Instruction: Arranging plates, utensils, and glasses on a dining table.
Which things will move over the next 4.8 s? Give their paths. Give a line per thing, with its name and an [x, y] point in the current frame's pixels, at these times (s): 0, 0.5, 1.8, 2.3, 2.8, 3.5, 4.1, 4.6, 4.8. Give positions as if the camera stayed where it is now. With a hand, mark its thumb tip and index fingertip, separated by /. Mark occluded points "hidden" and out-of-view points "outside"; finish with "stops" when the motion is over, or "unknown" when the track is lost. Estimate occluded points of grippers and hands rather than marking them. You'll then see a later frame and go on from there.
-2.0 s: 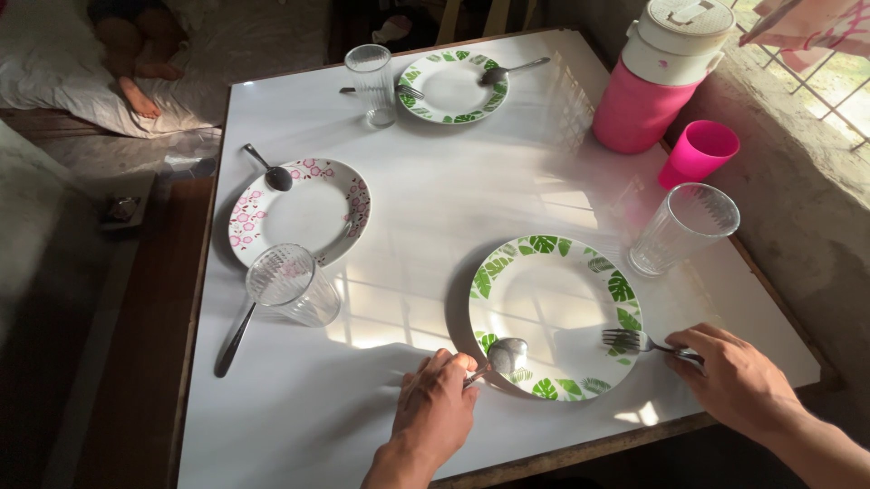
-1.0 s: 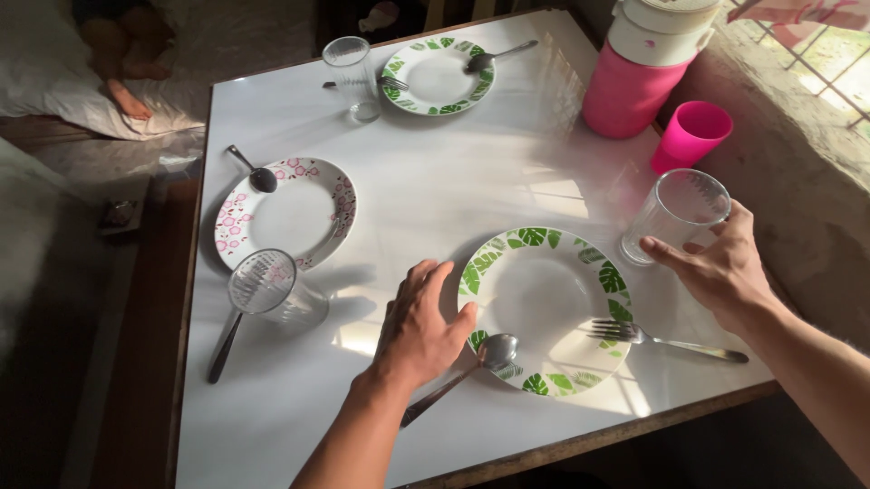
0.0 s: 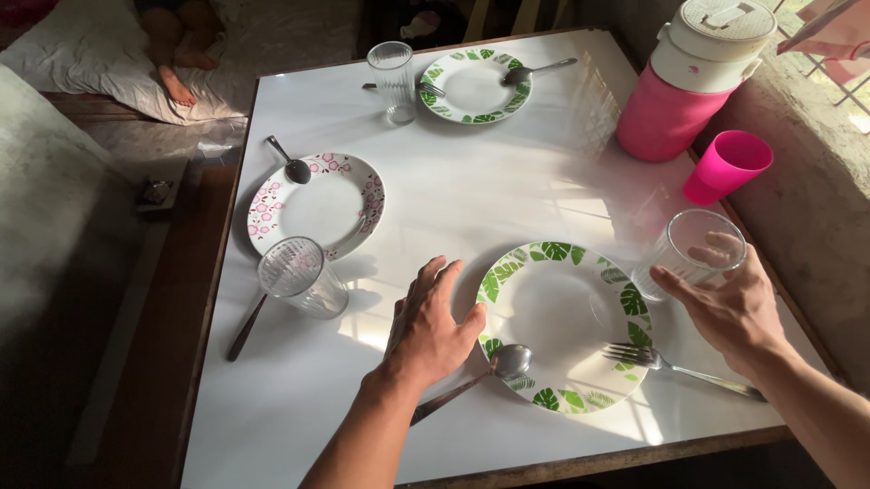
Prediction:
clear ribbed drinking glass: [689, 255] [702, 274] [651, 286] hidden hidden hidden hidden hidden hidden
clear ribbed drinking glass: [304, 278] [304, 278] [304, 278] [304, 278] [301, 260] [328, 265] [340, 271] [349, 267] [349, 267]
left hand: [481, 309]/[452, 263] [481, 315]/[453, 267] [346, 363]/[338, 342] [275, 320]/[239, 290] [280, 301]/[261, 264] [302, 305]/[290, 263] [279, 312]/[274, 268] [214, 345]/[224, 305] [179, 353]/[196, 323]
right hand: [656, 275]/[712, 239] [670, 294]/[732, 258] [437, 331]/[468, 281] [312, 303]/[340, 246] [306, 298]/[338, 238] [304, 297]/[335, 251] [298, 316]/[348, 262] [252, 351]/[276, 376] [224, 359]/[248, 390]

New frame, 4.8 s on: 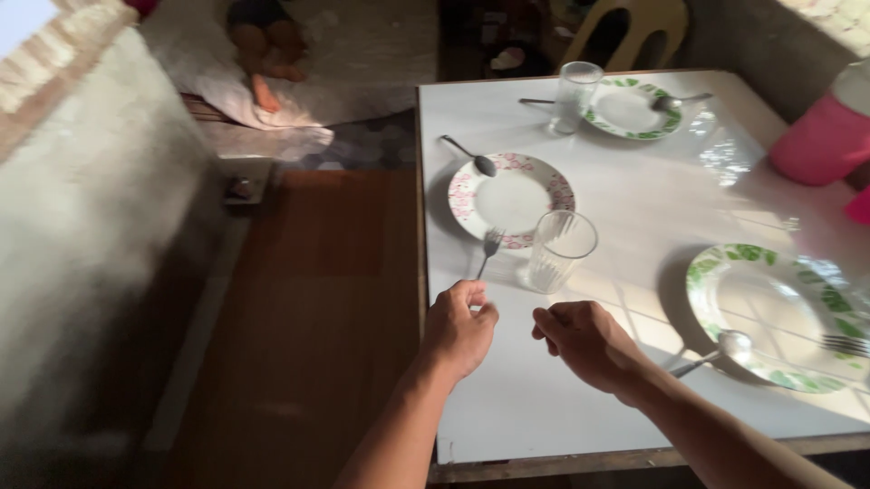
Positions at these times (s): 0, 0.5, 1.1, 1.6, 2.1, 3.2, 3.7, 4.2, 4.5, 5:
clear ribbed drinking glass: [574, 98] [574, 98] [574, 98] [574, 98] [574, 98] [574, 98] [574, 98] [574, 98] [574, 98] [597, 89]
left hand: [489, 305]/[478, 284] [434, 327]/[441, 358] [352, 277]/[367, 308] [250, 228]/[269, 255] [230, 163]/[247, 188] [382, 47]/[388, 70] [413, 36]/[414, 56] [477, 52]/[485, 69] [521, 66]/[539, 73] [571, 80]/[589, 84]
right hand: [538, 313]/[542, 345] [498, 338]/[526, 377] [426, 293]/[460, 326] [343, 240]/[372, 271] [333, 174]/[347, 204] [441, 78]/[433, 93] [459, 78]/[444, 91] [514, 88]/[547, 109] [542, 89]/[580, 105] [569, 89]/[609, 95]

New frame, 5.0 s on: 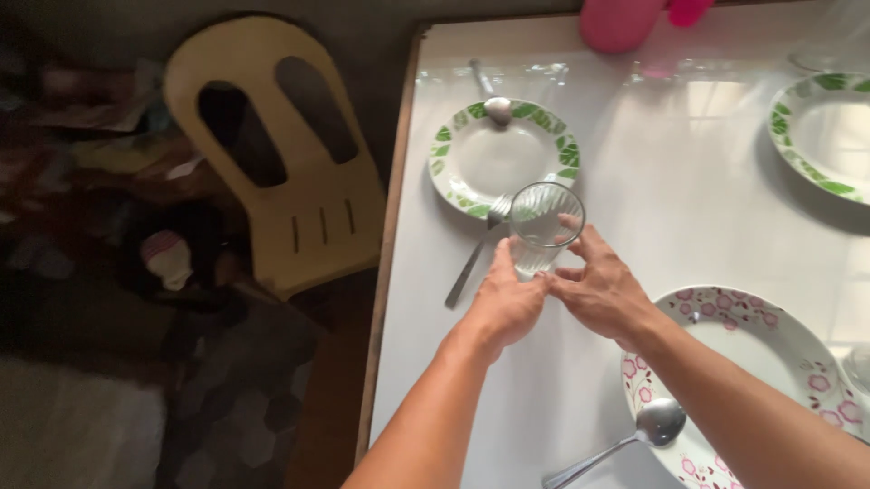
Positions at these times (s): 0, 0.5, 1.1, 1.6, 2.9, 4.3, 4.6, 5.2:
clear ribbed drinking glass: [542, 228] [562, 230] [592, 221] [599, 222] [655, 241] stops
left hand: [546, 273]/[510, 233] [562, 275]/[518, 232] [591, 268]/[540, 223] [595, 273]/[545, 224] [316, 351]/[334, 302] [260, 279]/[296, 255] [231, 214]/[268, 196] [361, 128]/[383, 118]
right hand: [539, 276]/[564, 215] [557, 270]/[580, 225] [586, 262]/[605, 219] [590, 264]/[614, 220] [443, 400]/[455, 403] [373, 374]/[386, 390] [334, 341]/[350, 356] [443, 296]/[468, 306]

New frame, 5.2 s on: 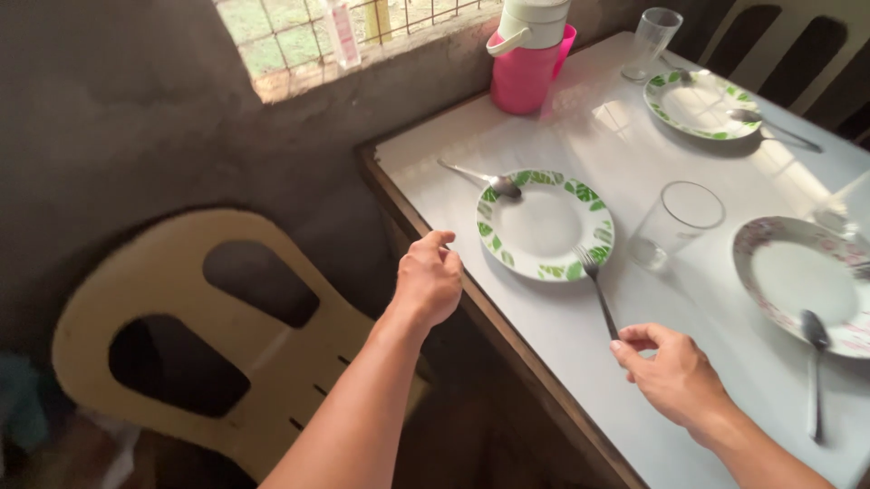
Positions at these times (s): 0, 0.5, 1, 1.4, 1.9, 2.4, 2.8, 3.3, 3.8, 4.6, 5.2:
metal spoon: [480, 178] [480, 178] [492, 161] [500, 162] stops
metal fork: [601, 296] [600, 280] [600, 274] [597, 276] [597, 276] [600, 274] [600, 274] [602, 274] [604, 277] [615, 287] [615, 287]
left hand: [451, 251]/[449, 234] [467, 177]/[471, 166] [476, 156]/[495, 139] [490, 155]/[500, 153] [496, 152]/[498, 153] [496, 150]/[499, 152] [496, 152]/[499, 153] [496, 154]/[504, 147] [496, 155]/[507, 140] [497, 153]/[517, 117] [548, 172]/[566, 136]
right hand: [616, 347]/[622, 343] [596, 296]/[613, 287] [597, 287]/[609, 294] [592, 285]/[605, 294] [592, 280]/[603, 289] [591, 274]/[602, 281] [590, 268]/[600, 277] [590, 267]/[603, 273] [591, 271]/[609, 276] [592, 270]/[618, 269] [587, 300]/[649, 281]

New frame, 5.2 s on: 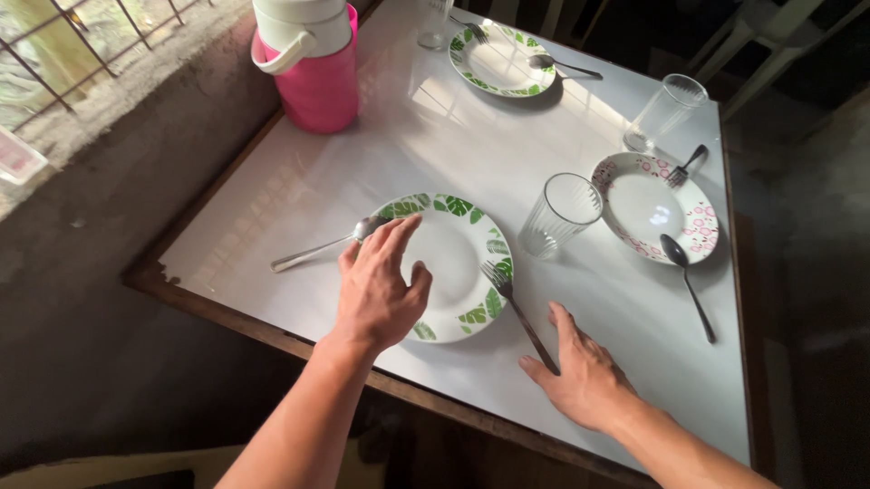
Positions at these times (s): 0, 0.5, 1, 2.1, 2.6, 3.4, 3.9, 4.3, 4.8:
metal spoon: [330, 244] [330, 244] [330, 244] [347, 253] [345, 257] [334, 253] [325, 268] stops
left hand: [420, 267]/[414, 214] [455, 286]/[449, 234] [475, 323]/[468, 273] [341, 256]/[355, 244] [338, 259]/[352, 248] [354, 257]/[358, 229] [459, 281]/[457, 244] [572, 342]/[563, 299] [676, 424]/[661, 371]
right hand: [525, 363]/[557, 304] [551, 364]/[568, 318] [566, 360]/[573, 322] [538, 335]/[542, 322] [543, 329]/[546, 318] [551, 329]/[562, 309] [621, 344]/[629, 321] [687, 382]/[691, 355] [754, 441]/[751, 410]

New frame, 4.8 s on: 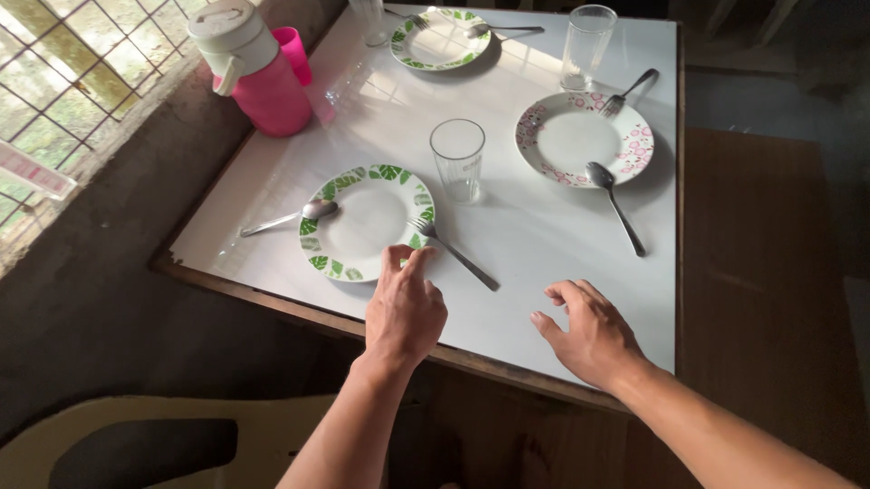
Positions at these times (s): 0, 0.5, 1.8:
left hand: [429, 285]/[430, 250] [451, 322]/[457, 282] [582, 373]/[534, 304]
right hand: [537, 316]/[553, 297] [563, 357]/[582, 332] [624, 419]/[664, 339]

